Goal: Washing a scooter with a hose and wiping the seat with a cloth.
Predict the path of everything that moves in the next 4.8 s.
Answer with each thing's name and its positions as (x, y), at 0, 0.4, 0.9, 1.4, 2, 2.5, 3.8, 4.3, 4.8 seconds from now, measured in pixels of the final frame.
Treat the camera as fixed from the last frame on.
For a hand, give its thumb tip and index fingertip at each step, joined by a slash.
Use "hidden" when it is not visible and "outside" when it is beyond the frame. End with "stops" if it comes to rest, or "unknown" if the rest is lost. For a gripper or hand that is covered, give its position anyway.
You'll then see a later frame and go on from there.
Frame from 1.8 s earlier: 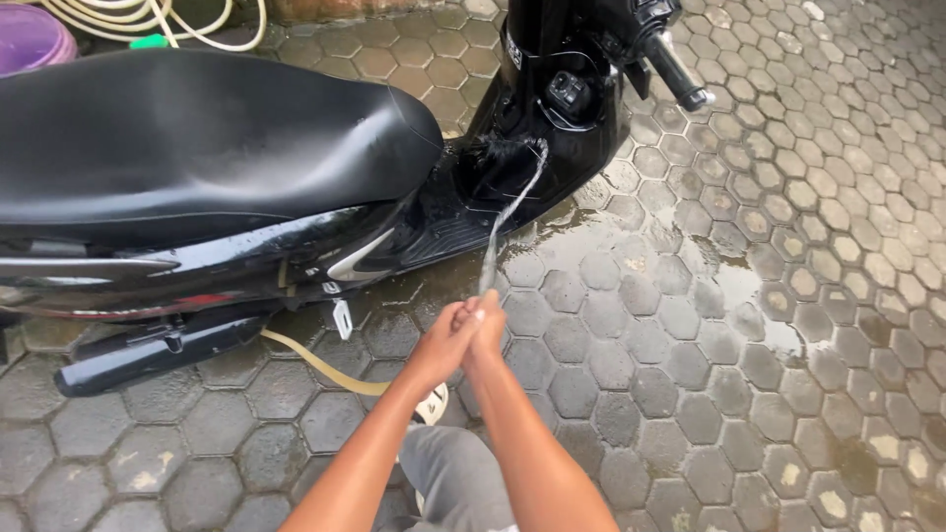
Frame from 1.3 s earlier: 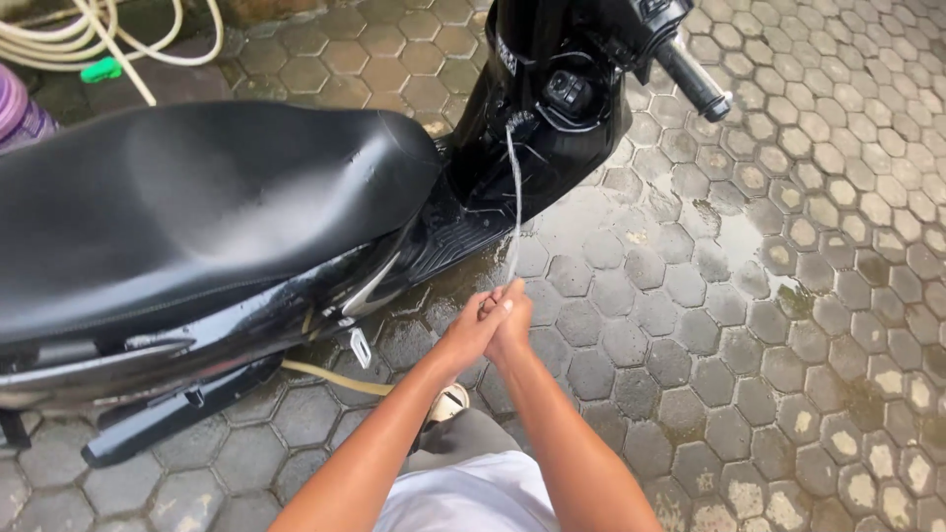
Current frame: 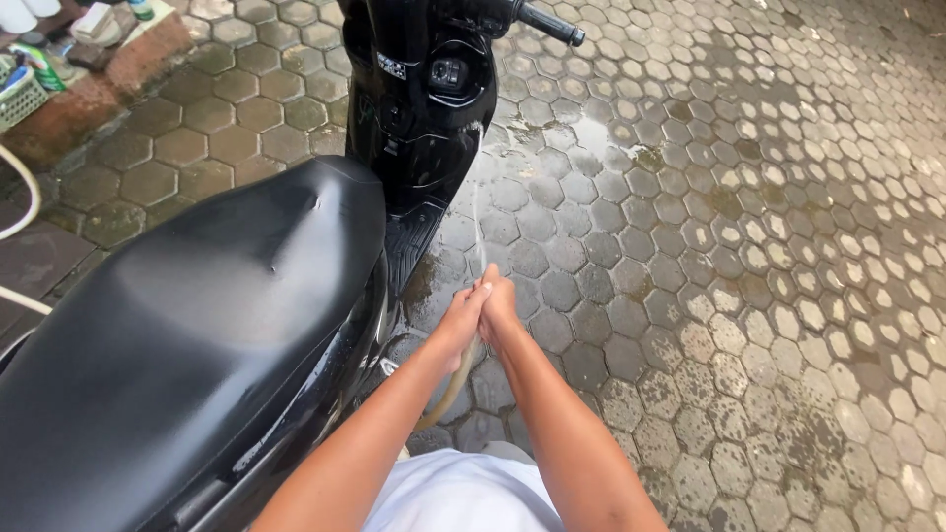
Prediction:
cream garden hose: (455, 384) (480, 413) outside outside outside outside outside outside outside
left hand: (485, 285)/(485, 291) (501, 329)/(495, 330) (482, 469)/(481, 463) outside outside outside unknown
right hand: (486, 269)/(475, 289) (491, 303)/(486, 324) (444, 424)/(454, 451) outside outside outside outside outside outside

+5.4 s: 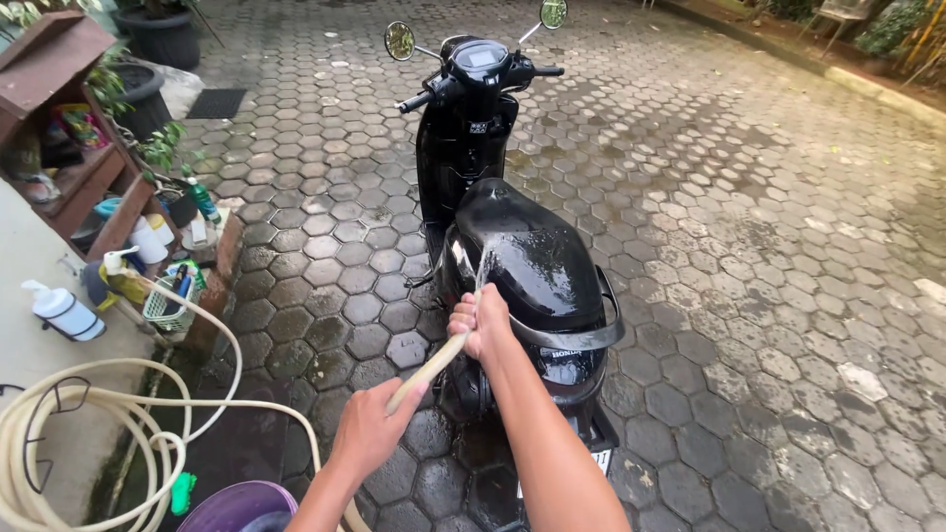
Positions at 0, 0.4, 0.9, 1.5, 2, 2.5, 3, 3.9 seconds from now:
cream garden hose: (432, 366) (431, 296) (449, 252) (455, 250) (429, 246) (396, 263) (345, 276) (163, 314)
left hand: (419, 386)/(399, 408) (423, 316)/(410, 343) (464, 201)/(467, 210) (479, 187)/(476, 199) (456, 191)/(456, 204) (418, 214)/(421, 226) (338, 230)/(342, 227) (134, 296)/(126, 291)
right hand: (481, 283)/(476, 297) (471, 217)/(464, 229) (481, 151)/(476, 160) (487, 150)/(482, 160) (466, 160)/(462, 166) (434, 179)/(419, 191) (338, 199)/(330, 202) (137, 259)/(136, 249)

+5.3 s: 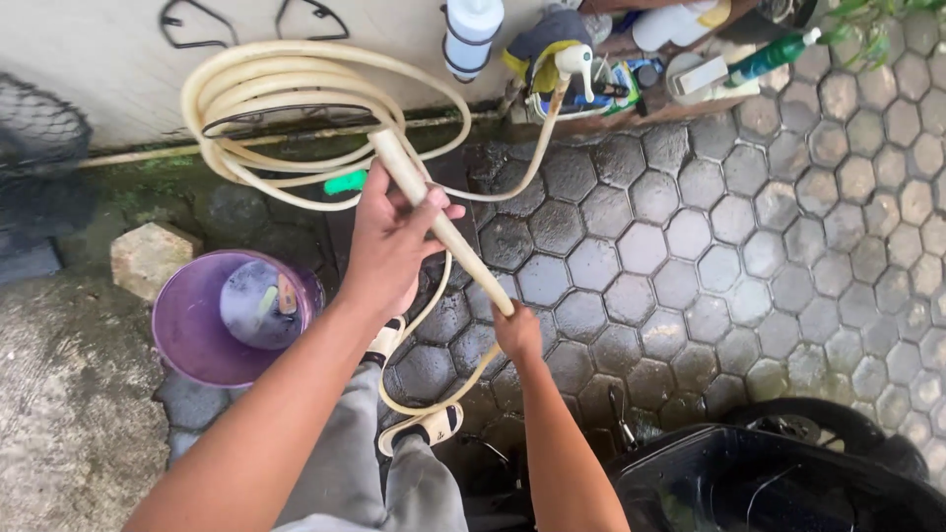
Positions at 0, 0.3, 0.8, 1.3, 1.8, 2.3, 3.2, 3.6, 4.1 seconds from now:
cream garden hose: (470, 260) (458, 268) (430, 206) (276, 77) (244, 68) (217, 58) (257, 84) (270, 78) (305, 99)
left hand: (440, 197)/(420, 164) (326, 245)/(320, 231) (296, 258)/(225, 152) (14, 95)/(2, 94) (71, 111)/(29, 80) (184, 98)/(150, 37) (246, 122)/(201, 74) (289, 118)/(244, 50) (297, 102)/(263, 53)
right hand: (493, 307)/(500, 304) (541, 352)/(550, 360) (475, 278)/(490, 260) (377, 127)/(410, 126) (280, 72)/(323, 88) (205, 55)/(259, 59) (241, 68)/(247, 60) (303, 76)/(303, 64) (341, 74)/(343, 71)

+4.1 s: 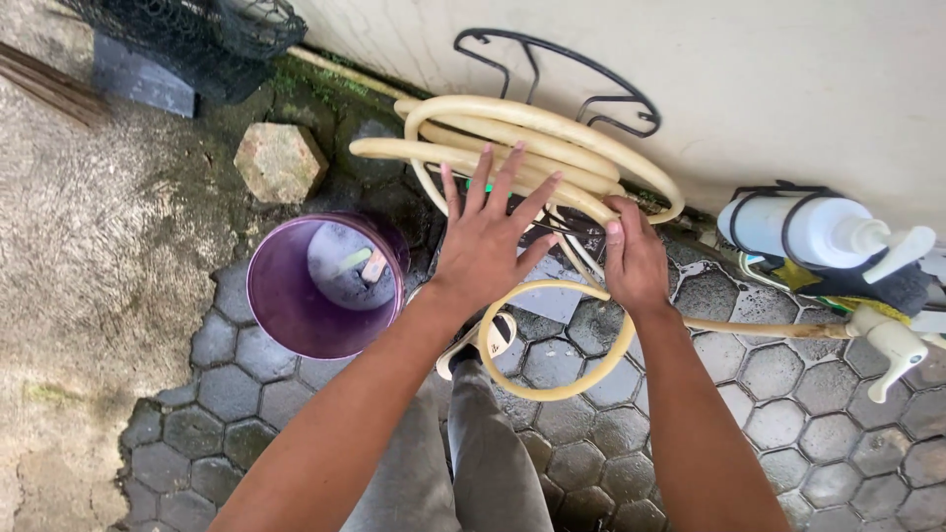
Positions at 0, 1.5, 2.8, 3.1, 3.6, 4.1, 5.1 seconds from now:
grey and yellow cloth: (854, 285) (854, 285) (755, 433) (585, 479) outside outside outside
left hand: (555, 242)/(558, 173) (679, 339)/(711, 266) outside outside outside outside outside
right hand: (616, 218)/(612, 198) (799, 328)/(810, 314) outside outside outside outside outside

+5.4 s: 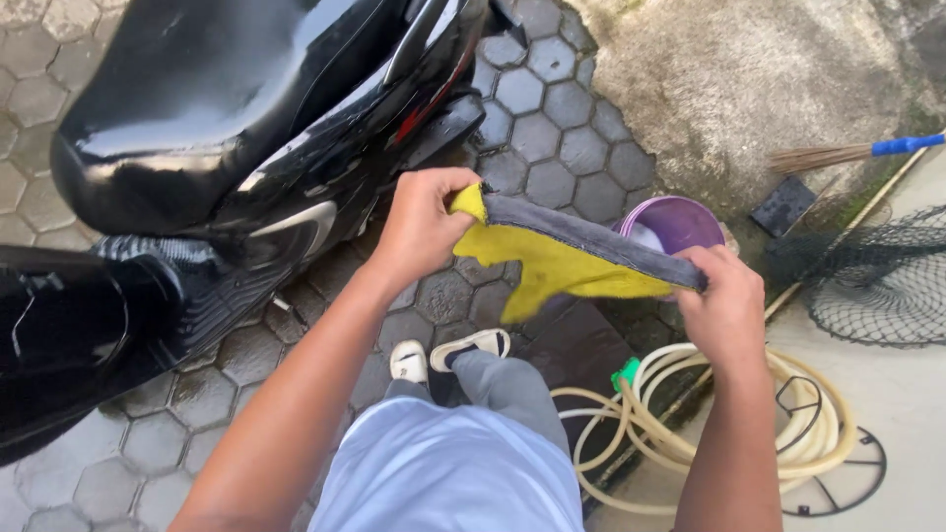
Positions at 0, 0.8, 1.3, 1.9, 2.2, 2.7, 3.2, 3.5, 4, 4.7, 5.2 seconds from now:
grey and yellow cloth: (569, 259) (527, 245) (556, 245) (546, 233) (538, 240) (503, 265) (505, 202) (464, 185) (488, 213) (531, 215) (598, 213)
left hand: (470, 215)/(486, 201) (501, 266)/(511, 243) (478, 207)/(477, 201) (537, 225)/(549, 217) (543, 222)/(548, 225) (483, 219)/(486, 215) (493, 202)/(493, 176) (391, 137)/(388, 124) (503, 264)/(469, 173) (497, 218)/(554, 176) (541, 164)/(528, 225)
right hand: (679, 285)/(676, 259) (559, 243)/(551, 226) (662, 223)/(652, 233) (562, 237)/(553, 222) (587, 248)/(615, 199) (547, 274)/(571, 268) (484, 255)/(550, 151) (533, 244)/(534, 209) (470, 228)/(473, 173) (530, 249)/(538, 182) (624, 174)/(598, 183)

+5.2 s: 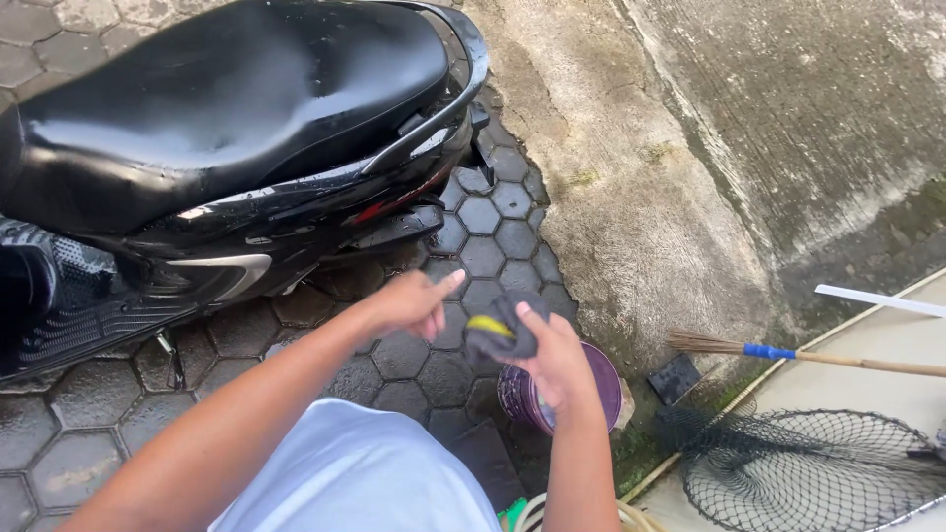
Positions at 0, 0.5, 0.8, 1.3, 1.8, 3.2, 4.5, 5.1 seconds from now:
grey and yellow cloth: (500, 332) (533, 274) (540, 242) (585, 79) (579, 90) (690, 107) (571, 134) hidden
left hand: (461, 276)/(437, 326) (551, 235)/(545, 262) (555, 191)/(542, 225) (604, 19)/(590, 48) (609, 49)/(594, 76) (679, 49)/(657, 92) (576, 107)/(565, 121) (511, 92)/(509, 98)
right hand: (525, 305)/(504, 307) (540, 296)/(512, 281) (549, 221)/(535, 228) (597, 90)/(570, 79) (568, 88)/(576, 104) (698, 100)/(679, 124) (564, 154)/(578, 163) (504, 124)/(517, 140)

